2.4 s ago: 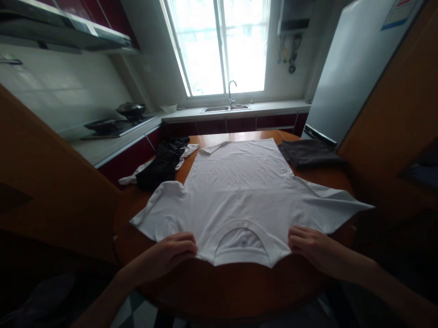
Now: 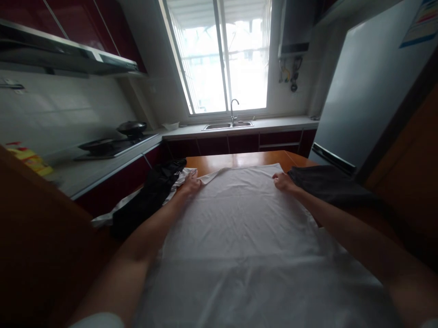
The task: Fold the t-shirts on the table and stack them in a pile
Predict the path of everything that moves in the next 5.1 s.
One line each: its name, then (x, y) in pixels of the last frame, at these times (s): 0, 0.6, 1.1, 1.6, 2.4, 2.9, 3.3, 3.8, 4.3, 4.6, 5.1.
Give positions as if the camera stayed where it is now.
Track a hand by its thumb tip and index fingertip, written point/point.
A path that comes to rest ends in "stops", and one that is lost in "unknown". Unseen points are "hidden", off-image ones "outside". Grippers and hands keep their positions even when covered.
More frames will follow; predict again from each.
white t-shirt: (248, 244) (242, 250) (244, 250) (243, 243) (241, 242) (241, 238) (244, 246) (243, 258) (243, 250) stops
left hand: (202, 180)/(202, 173) (188, 172)/(189, 170) (211, 179)/(208, 174) (227, 180)/(226, 173) (239, 189)/(237, 179) (236, 245)/(241, 220) (229, 325)/(241, 280) outside/(247, 318) (233, 273)/(231, 244) (236, 280)/(235, 247) unknown
right hand: (276, 180)/(272, 179) (270, 173)/(270, 171) (267, 171)/(272, 167) (255, 171)/(257, 167) (239, 186)/(238, 179) (249, 245)/(244, 222) (266, 322)/(252, 282) outside/(251, 315) (249, 274)/(251, 243) (248, 273)/(249, 244) (250, 274)/(250, 247)

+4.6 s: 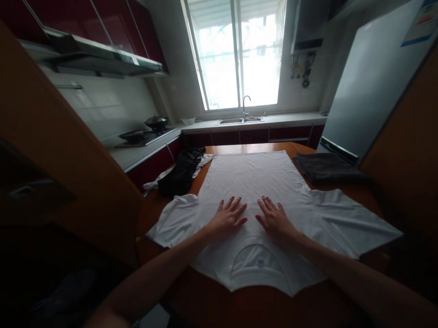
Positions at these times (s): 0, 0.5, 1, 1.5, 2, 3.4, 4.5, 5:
right hand: (256, 216)/(257, 202) (257, 218)/(257, 205) (258, 219)/(258, 208) (258, 218)/(258, 205) (258, 218)/(258, 206) (259, 217)/(258, 209) (259, 216)/(256, 211) (238, 228)/(232, 227)

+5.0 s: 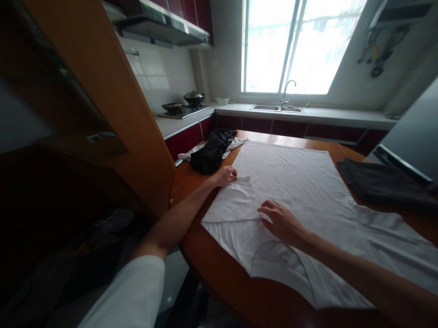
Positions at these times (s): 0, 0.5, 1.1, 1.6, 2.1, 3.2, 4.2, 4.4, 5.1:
white t-shirt: (284, 194) (282, 195) (287, 194) (286, 195) (287, 195) (287, 196) (288, 196) (291, 196) (293, 192)
left hand: (236, 178)/(236, 178) (237, 178)/(236, 177) (246, 183)/(250, 176) (242, 179)/(251, 174) (244, 175)/(250, 170) (246, 180)/(248, 172) (249, 190)/(251, 179) (248, 182)/(251, 173) (237, 209)/(245, 193)
right hand: (264, 218)/(257, 214) (268, 204)/(263, 207) (256, 211)/(248, 199) (256, 208)/(250, 198) (254, 213)/(249, 210) (253, 217)/(243, 206) stops

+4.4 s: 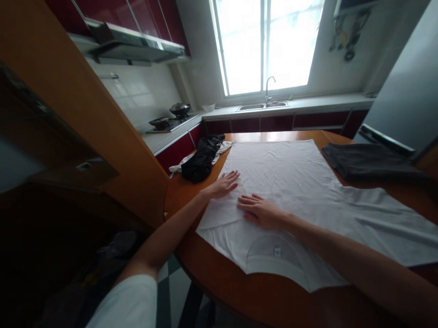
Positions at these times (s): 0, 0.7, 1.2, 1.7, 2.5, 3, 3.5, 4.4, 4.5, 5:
white t-shirt: (275, 190) (275, 186) (275, 186) (275, 186) (264, 182) (269, 183) stops
left hand: (238, 183)/(240, 174) (230, 211)/(236, 195) (227, 219)/(234, 202) (251, 190)/(253, 178) (257, 193)/(261, 184) (257, 193)/(261, 185) (257, 194)/(261, 185) (246, 172)/(247, 169) (240, 168)/(243, 167) (243, 172)/(245, 172)
right hand: (244, 216)/(235, 207) (244, 216)/(234, 207) (244, 216)/(235, 207) (266, 198)/(259, 196) outside (377, 184)/(373, 184) (346, 166)/(340, 166) (316, 184)/(312, 180) (317, 182)/(315, 181) (321, 180)/(321, 181)

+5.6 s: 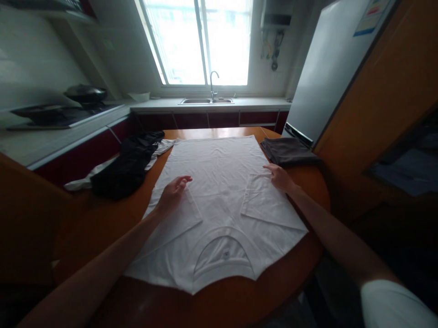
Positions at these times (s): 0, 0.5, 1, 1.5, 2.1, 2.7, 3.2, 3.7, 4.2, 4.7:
left hand: (187, 180)/(191, 179) (188, 180)/(192, 180) (188, 181)/(192, 180) (188, 182)/(192, 180) (188, 182)/(192, 181) (189, 183)/(193, 181) (189, 183)/(194, 181) (190, 184)/(194, 182) (190, 185)/(194, 183) (193, 188)/(194, 181)
right hand: (270, 172)/(262, 167) (261, 176)/(259, 167) (248, 186)/(244, 176) (280, 158)/(277, 149) (271, 179)/(273, 170) (270, 179)/(269, 170) (264, 188)/(263, 178) stops

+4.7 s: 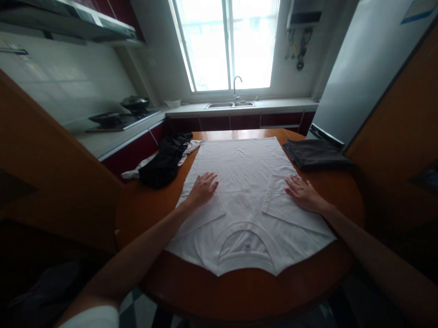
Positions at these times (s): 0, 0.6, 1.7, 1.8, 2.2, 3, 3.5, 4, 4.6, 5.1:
white t-shirt: (241, 183) (241, 183) (241, 183) (241, 183) (241, 183) (242, 184) (242, 184) (242, 184) (242, 174) (241, 168)
left hand: (217, 183)/(218, 177) (222, 189)/(219, 179) (218, 185)/(213, 177) (218, 185)/(212, 177) (218, 184)/(214, 175) (191, 261)/(208, 254) (156, 243)/(188, 230) (164, 234)/(168, 232) (185, 180)/(181, 179) (188, 163)/(183, 162)

